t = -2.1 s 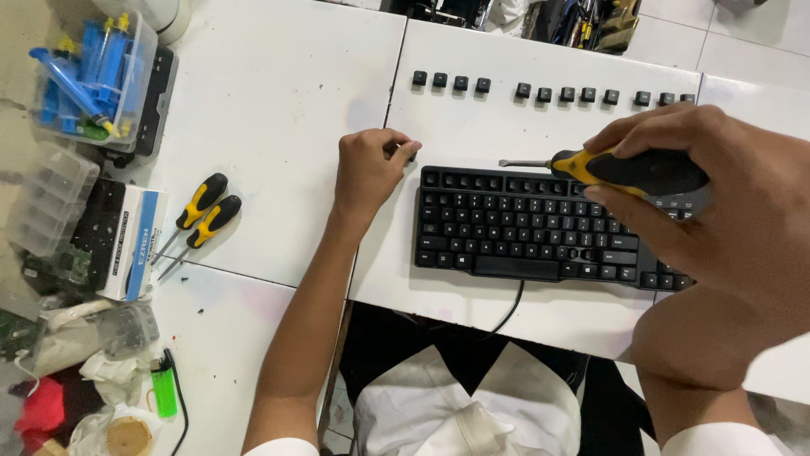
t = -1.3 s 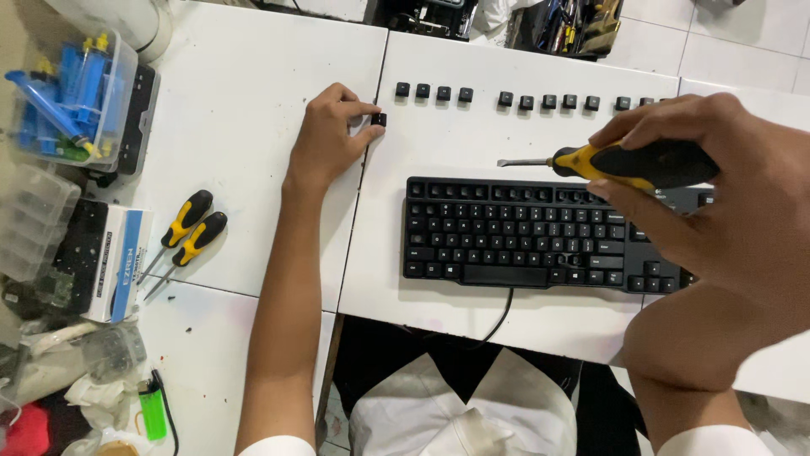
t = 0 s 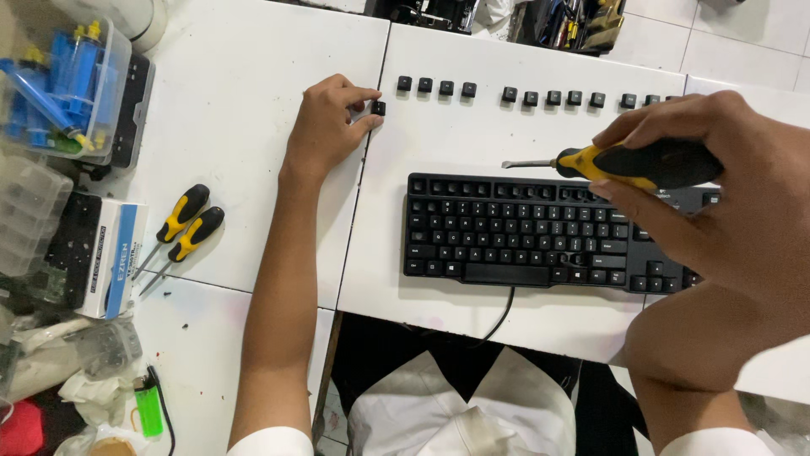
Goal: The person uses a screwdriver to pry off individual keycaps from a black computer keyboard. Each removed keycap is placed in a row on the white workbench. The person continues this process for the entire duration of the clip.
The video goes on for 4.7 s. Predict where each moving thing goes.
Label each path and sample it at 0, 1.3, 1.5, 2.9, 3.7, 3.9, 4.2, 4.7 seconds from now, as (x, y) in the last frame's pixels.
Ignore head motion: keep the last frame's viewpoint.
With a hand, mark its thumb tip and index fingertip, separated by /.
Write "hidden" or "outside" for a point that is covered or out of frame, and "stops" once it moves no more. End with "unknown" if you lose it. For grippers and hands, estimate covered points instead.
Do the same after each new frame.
yellow and black flathead screwdriver: (611, 163) (498, 207) (499, 207) (510, 202) (511, 196) stops
black keycap: hidden hidden hidden (441, 216) (407, 167) (404, 164) (402, 162) (400, 153)
left hand: (379, 120)/(380, 95) (446, 217)/(443, 208) (446, 218)/(448, 209) (455, 225)/(448, 220) (420, 159)/(412, 162) (418, 155)/(409, 158) (412, 153)/(405, 157) (404, 166)/(398, 145)
right hand: (603, 187)/(639, 127) (493, 229)/(500, 196) (491, 231)/(499, 199) (501, 222)/(513, 188) (500, 214)/(509, 185) stops

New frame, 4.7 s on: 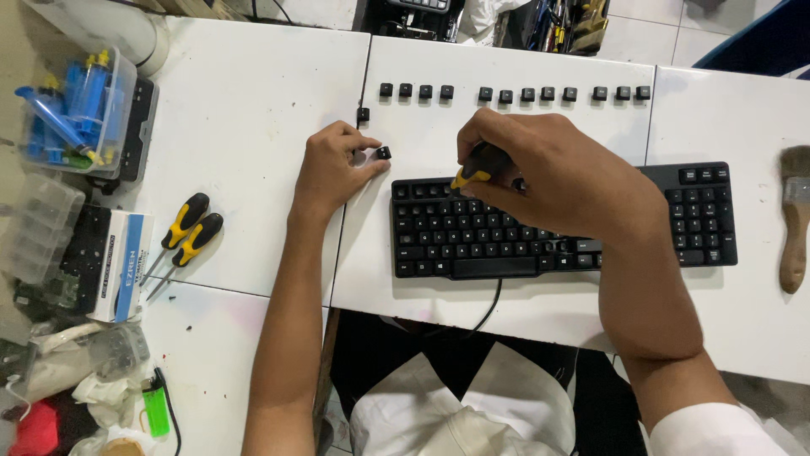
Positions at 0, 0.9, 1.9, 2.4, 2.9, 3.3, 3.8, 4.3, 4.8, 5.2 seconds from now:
yellow and black flathead screwdriver: (472, 175) (476, 165) (520, 174) (507, 212) (462, 253) (479, 258) (527, 180) (532, 188) stops
black computer keyboard: (561, 220) (561, 220) (554, 227) (548, 231) (545, 230) (544, 226) (556, 229) stops
black keycap: (382, 153) (383, 113) stops
black keycap: hidden hidden hidden hidden hidden (442, 206) (369, 145) (391, 162) stops
left hand: (387, 165)/(381, 146) (384, 121)/(384, 102) (457, 234)/(445, 194) (455, 237)/(444, 204) (455, 233)/(442, 202) (444, 211)/(441, 202) (365, 141)/(363, 138) (394, 171)/(394, 158) (392, 158)/(393, 150) (395, 174)/(398, 160)
right hand: (468, 193)/(470, 163) (470, 186)/(474, 154) (523, 185)/(530, 148) (511, 229)/(515, 199) (458, 272)/(444, 250) (469, 268)/(456, 251) (548, 187)/(578, 185) (552, 200)/(567, 194) (557, 193)/(573, 194) (556, 194)/(572, 196)

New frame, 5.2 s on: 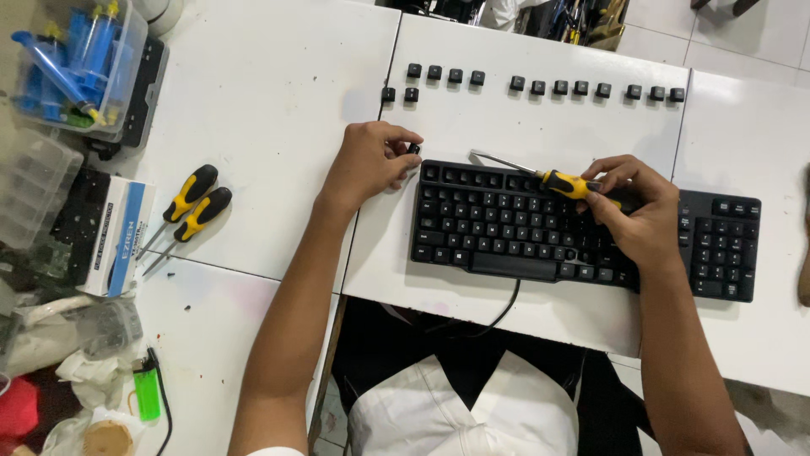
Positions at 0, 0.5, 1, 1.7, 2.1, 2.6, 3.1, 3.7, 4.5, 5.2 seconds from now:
black keycap: (414, 148) (397, 137) (404, 143) (411, 144) (414, 145) (415, 146) (412, 147) (403, 138) (433, 94) (432, 92)
left hand: (419, 161)/(422, 147) (402, 145)/(396, 129) (400, 149)/(402, 142) (408, 146)/(413, 147) (415, 149)/(417, 147) (419, 150)/(419, 146) (416, 148)/(418, 140) (409, 145)/(406, 132) (434, 103)/(437, 89) (433, 102)/(437, 85)

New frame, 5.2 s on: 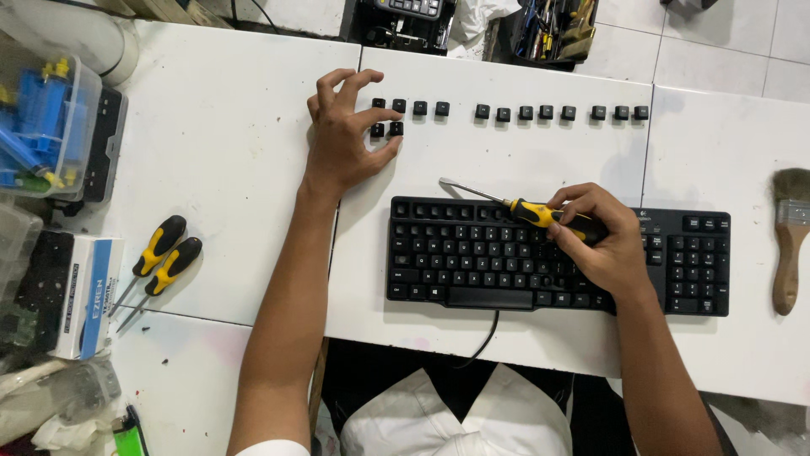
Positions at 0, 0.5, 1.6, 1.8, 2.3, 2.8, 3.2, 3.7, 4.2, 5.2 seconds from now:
yellow and black flathead screwdriver: (529, 212) (534, 215) (546, 232) (548, 230) (545, 227) (540, 223) stops
black keycap: hidden hidden hidden (468, 234) (403, 202) (398, 204) (395, 201) (398, 195) (394, 183) (417, 128)
left hand: (397, 139)/(400, 123) (454, 244)/(452, 223) (461, 244)/(454, 233) (469, 251)/(460, 236) (406, 209)/(402, 196) (389, 206)/(395, 196) (375, 216)/(398, 188) (388, 206)/(399, 194) (385, 193)/(398, 180) (408, 140)/(415, 122)

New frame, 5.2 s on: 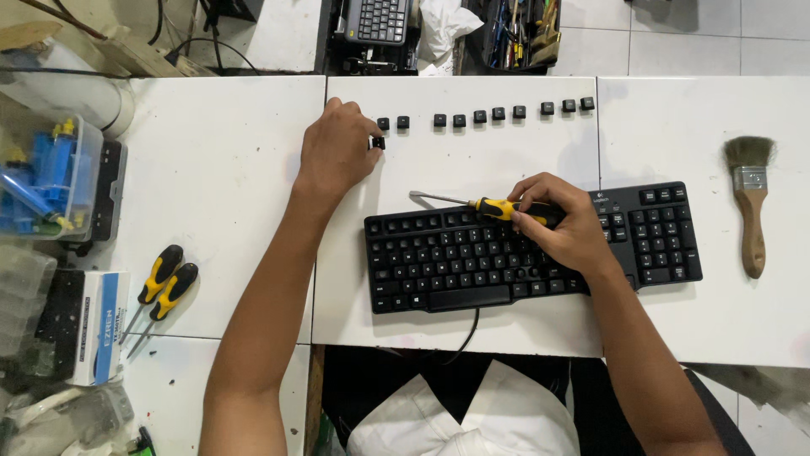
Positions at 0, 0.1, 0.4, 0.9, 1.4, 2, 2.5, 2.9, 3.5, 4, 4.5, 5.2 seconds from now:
yellow and black flathead screwdriver: (495, 208) (495, 207) (493, 208) (494, 210) (494, 212) (496, 213) (497, 213) (495, 211) (499, 210) (500, 209) (495, 212) (549, 175)
black keycap: hidden hidden hidden hidden (444, 241) (388, 189) (386, 190) (398, 157) (399, 144) stops
black keycap: hidden hidden hidden hidden hidden hidden hidden hidden hidden hidden (462, 243) (435, 192)
left hand: (371, 154)/(376, 137) (372, 153)/(376, 137) (373, 153)/(380, 135) (438, 245)/(438, 221) (446, 250)/(440, 233) (385, 192)/(385, 182) (386, 206)/(383, 182) (396, 164)/(397, 149) (396, 150)/(403, 135) (430, 192)/(429, 176) (465, 252)/(456, 234) (432, 188)/(433, 177)
right hand: (509, 216)/(520, 213) (508, 216)/(520, 212) (509, 216)/(521, 212) (508, 217)/(520, 212) (509, 215)/(521, 211) (514, 214)/(525, 211) (512, 213)/(524, 210) (511, 213)/(522, 209) (515, 214)/(526, 211) (512, 213)/(524, 209) (511, 212)/(522, 208) (574, 176)/(583, 184)

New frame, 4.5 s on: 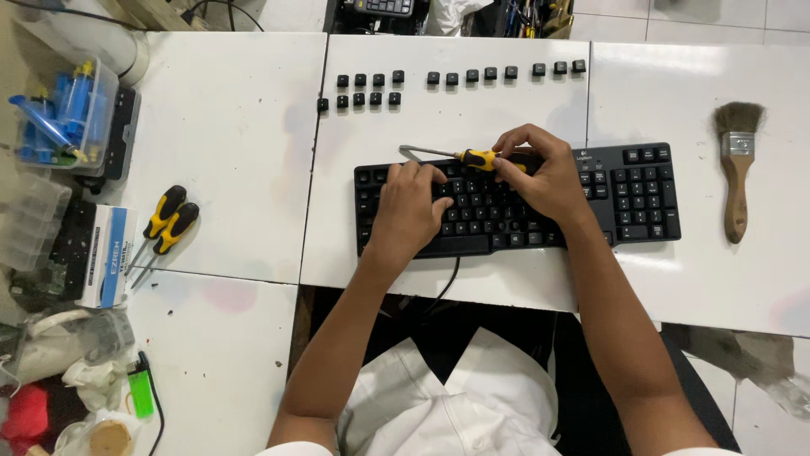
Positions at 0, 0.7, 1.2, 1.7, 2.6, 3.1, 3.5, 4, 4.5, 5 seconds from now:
yellow and black flathead screwdriver: (477, 160) (529, 122) (526, 124) (542, 120) stops
black keycap: (444, 189) (424, 145) (427, 140) (433, 103) stops
black keycap: hidden hidden hidden hidden hidden hidden hidden hidden (461, 192) (443, 148)
left hand: (448, 201)/(441, 183) (422, 142)/(424, 132) (424, 152)/(426, 135) (426, 111)/(430, 95) (428, 108)/(434, 89) (432, 109)/(435, 94) (432, 109)/(434, 92) (467, 200)/(464, 184) (459, 202)/(453, 193) (440, 146)/(444, 135)
right hand: (493, 160)/(503, 156) (552, 123)/(560, 131) (546, 124)/(555, 128) (564, 120)/(571, 128) (554, 123)/(566, 131) (553, 122)/(567, 130) (552, 122)/(565, 129) (559, 118)/(569, 127) stops

